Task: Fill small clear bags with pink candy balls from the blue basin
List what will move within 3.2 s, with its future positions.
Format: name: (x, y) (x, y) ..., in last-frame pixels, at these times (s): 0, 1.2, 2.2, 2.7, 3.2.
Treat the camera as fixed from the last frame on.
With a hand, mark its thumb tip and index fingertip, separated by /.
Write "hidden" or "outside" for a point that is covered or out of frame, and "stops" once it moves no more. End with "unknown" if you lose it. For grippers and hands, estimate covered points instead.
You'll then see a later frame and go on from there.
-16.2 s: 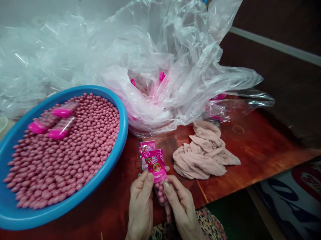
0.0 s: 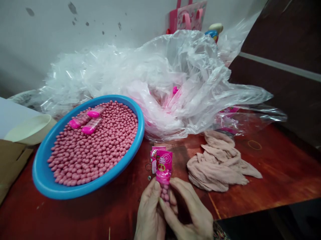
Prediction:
clear candy pack with pink label: (164, 176) (180, 176) (185, 187) (181, 179) (181, 183)
left hand: (162, 180)/(168, 186) (178, 190)/(179, 188) (173, 193)/(176, 190) (172, 184)/(176, 189) (174, 185)/(178, 187)
right hand: (168, 198)/(169, 185) (179, 174)/(177, 181) (169, 177)/(160, 183) (189, 177)/(176, 172) (183, 174)/(172, 180)

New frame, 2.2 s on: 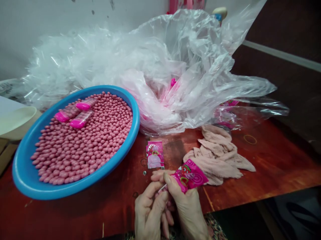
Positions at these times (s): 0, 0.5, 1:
clear candy pack with pink label: (181, 182) (176, 174) (176, 178)
left hand: (168, 189)/(171, 184) (167, 179)/(171, 183) (169, 180)/(173, 182)
right hand: (164, 173)/(155, 178) (185, 173)/(171, 167) (178, 169)/(167, 175)

